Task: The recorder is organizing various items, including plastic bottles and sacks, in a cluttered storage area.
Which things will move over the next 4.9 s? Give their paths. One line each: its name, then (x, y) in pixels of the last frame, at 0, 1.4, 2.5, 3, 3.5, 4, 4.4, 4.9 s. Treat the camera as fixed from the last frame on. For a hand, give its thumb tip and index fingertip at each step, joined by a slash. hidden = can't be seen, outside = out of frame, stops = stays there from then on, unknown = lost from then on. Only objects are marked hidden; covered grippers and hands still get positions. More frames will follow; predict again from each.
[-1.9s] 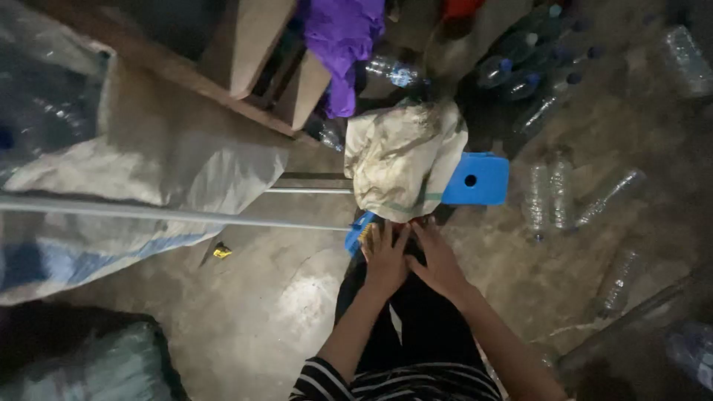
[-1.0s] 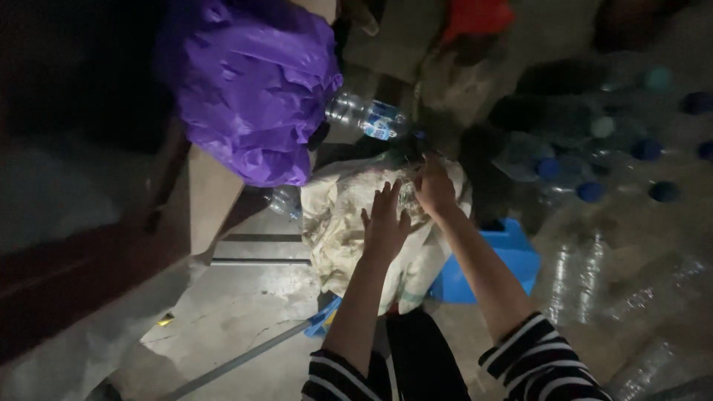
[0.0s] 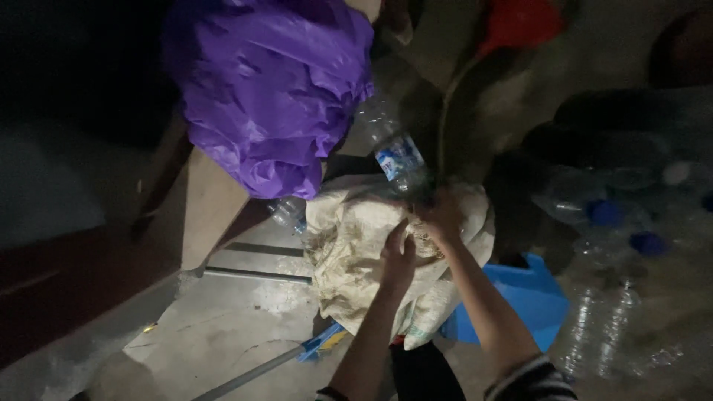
clear empty bottle with blue Aqua label: (392, 150) outside outside hidden hidden hidden hidden hidden
left hand: (411, 237)/(405, 219) outside outside unknown
right hand: (415, 202)/(426, 196) outside outside unknown

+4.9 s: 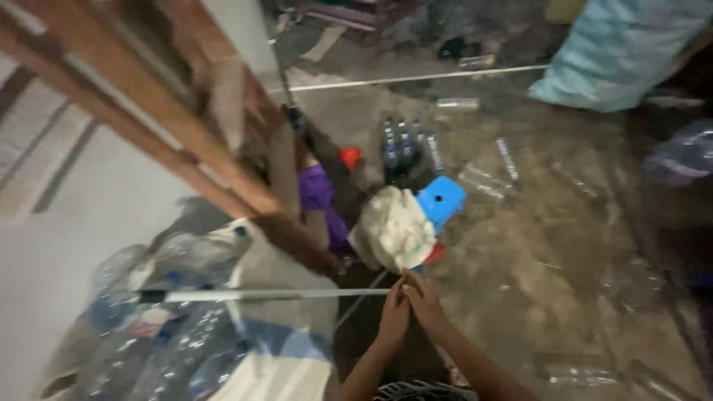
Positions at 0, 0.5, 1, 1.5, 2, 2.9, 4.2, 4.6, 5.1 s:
left hand: (409, 290)/(407, 274) (570, 312)/(564, 297) (653, 267)/(654, 257) (645, 188)/(643, 176) (605, 109)/(594, 100) (505, 43)/(491, 35) (442, 14)/(431, 14) (439, 24)/(428, 26) (439, 42)/(427, 44)
right hand: (406, 285)/(403, 269) (589, 311)/(579, 295) (668, 272)/(670, 257) (655, 187)/(652, 176) (620, 101)/(606, 93) (504, 45)/(494, 42) (443, 20)/(432, 23) (440, 27)/(429, 30) (439, 45)/(428, 49)

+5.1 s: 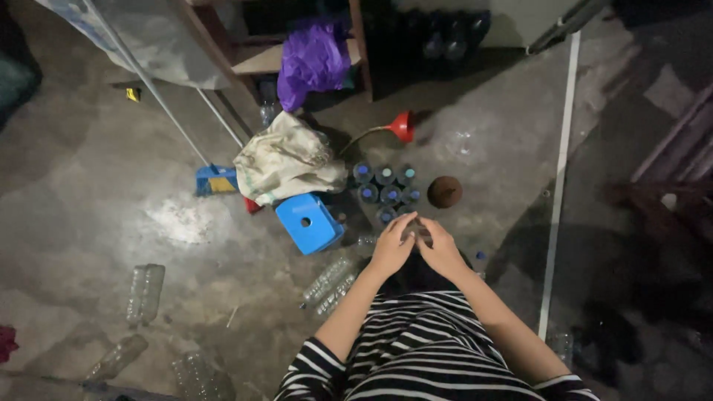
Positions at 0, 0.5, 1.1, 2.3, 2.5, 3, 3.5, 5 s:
bottle of dark liquid with teal cap: (407, 176) (407, 176) (406, 172) (485, 127) (506, 107) (538, 64) (511, 32) (501, 18)
bottle of dark liquid with blue cap: (411, 195) (411, 195) (413, 193) (467, 150) (493, 131) (516, 85) (486, 51) (479, 38)
left hand: (412, 234)/(413, 213) (419, 198)/(412, 183) (427, 201)/(422, 191) (487, 154)/(473, 151) (510, 133)/(495, 129) (529, 87)/(513, 90) (502, 47)/(479, 59) (432, 158)/(420, 160)
right hand: (417, 236)/(418, 217) (432, 195)/(428, 179) (417, 182)/(403, 173) (492, 126)/(495, 117) (521, 105)/(523, 96) (542, 58)/(545, 51) (515, 35)/(519, 26) (436, 158)/(418, 153)

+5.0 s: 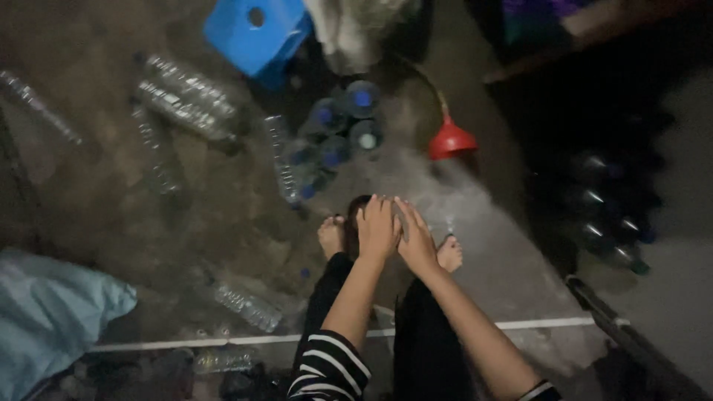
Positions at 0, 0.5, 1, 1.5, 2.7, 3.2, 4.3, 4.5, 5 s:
bottle of dark liquid with blue cap: (333, 153) (332, 149) (346, 169) (455, 212) (579, 268) (586, 267) stops
bottle of dark liquid with blue cap: (311, 183) (307, 181) (314, 189) (401, 200) (535, 244) (522, 204) (574, 136) (580, 130) hidden
left hand: (396, 218)/(390, 199) (311, 195)/(308, 181) (325, 209)/(315, 193) (412, 239)/(406, 215) (551, 277)/(537, 254) (556, 237)/(538, 216) (614, 160)/(646, 135) (599, 157)/(630, 133) (491, 176)/(497, 145)
right hand: (396, 226)/(399, 197) (327, 181)/(314, 147) (349, 184)/(357, 168) (456, 237)/(471, 232) (580, 279)/(564, 273) (526, 222)/(508, 227) (589, 144)/(563, 135) (597, 149)/(572, 136) (505, 165)/(504, 156)

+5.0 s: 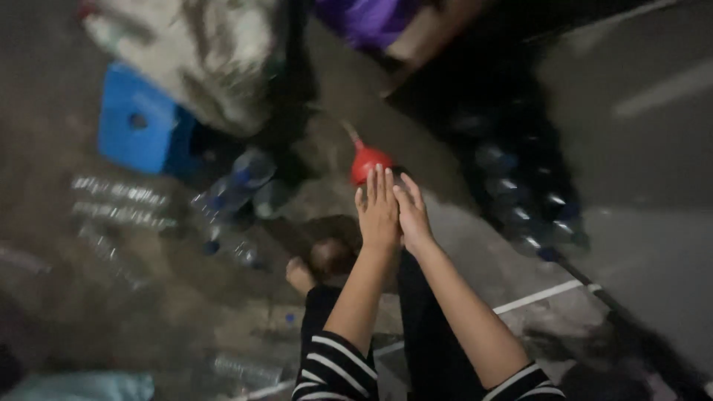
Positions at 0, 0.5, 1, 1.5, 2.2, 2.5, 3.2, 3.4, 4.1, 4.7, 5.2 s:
bottle of dark liquid with white cap: (271, 198) (271, 198) (256, 239) (242, 239) (286, 288) (355, 310) (487, 305) (499, 298) (523, 274) (541, 273) (541, 273)
bottle of dark liquid with blue cap: (253, 169) (253, 169) (253, 169) (253, 169) (324, 225) (413, 271) (556, 269) (577, 262) stops
left hand: (393, 200)/(386, 171) (270, 256)/(247, 236) (255, 261)/(238, 236) (257, 264)/(238, 249) (293, 325)/(281, 310) (359, 341)/(354, 331) (481, 341)/(491, 326) (494, 337)/(503, 319) (527, 306)/(534, 286) (495, 305)/(510, 280) (375, 258)/(376, 232)
right hand: (399, 189)/(401, 175) (258, 231)/(253, 197) (255, 264)/(256, 239) (235, 224)/(234, 206) (324, 240)/(338, 231) (418, 288)/(433, 288) (549, 273)/(568, 274) (574, 264)/(588, 268) (538, 278)/(531, 274) (516, 281)/(515, 273) (379, 263)/(390, 234)

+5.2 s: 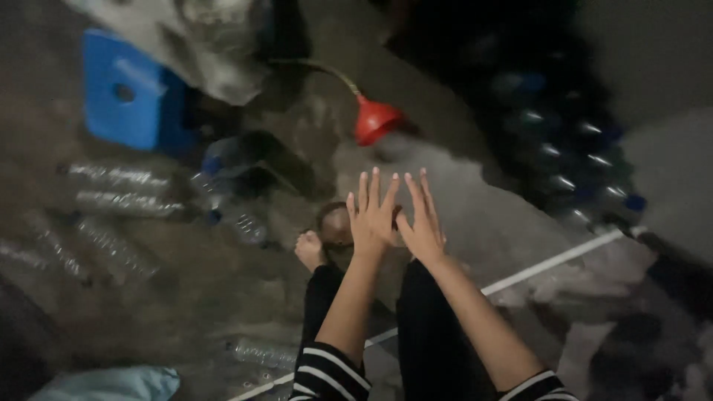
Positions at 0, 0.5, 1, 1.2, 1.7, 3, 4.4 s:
bottle of dark liquid with blue cap: (227, 158) (227, 158) (222, 154) (235, 160) (410, 210) (633, 234) (633, 234)
bottle of dark liquid with blue cap: (227, 203) (227, 203) (219, 193) (228, 202) (327, 216) (554, 255) (597, 255)
left hand: (395, 206)/(394, 176) (246, 214)/(228, 190) (230, 222)/(225, 203) (247, 234)/(239, 213) (338, 252)/(328, 233) (563, 297)/(554, 271) (397, 256)/(393, 235)
right hand: (400, 210)/(410, 176) (242, 212)/(210, 187) (238, 176)/(226, 161) (255, 180)/(255, 162) (413, 234)/(426, 229) (559, 277)/(536, 278) (411, 238)/(417, 229)

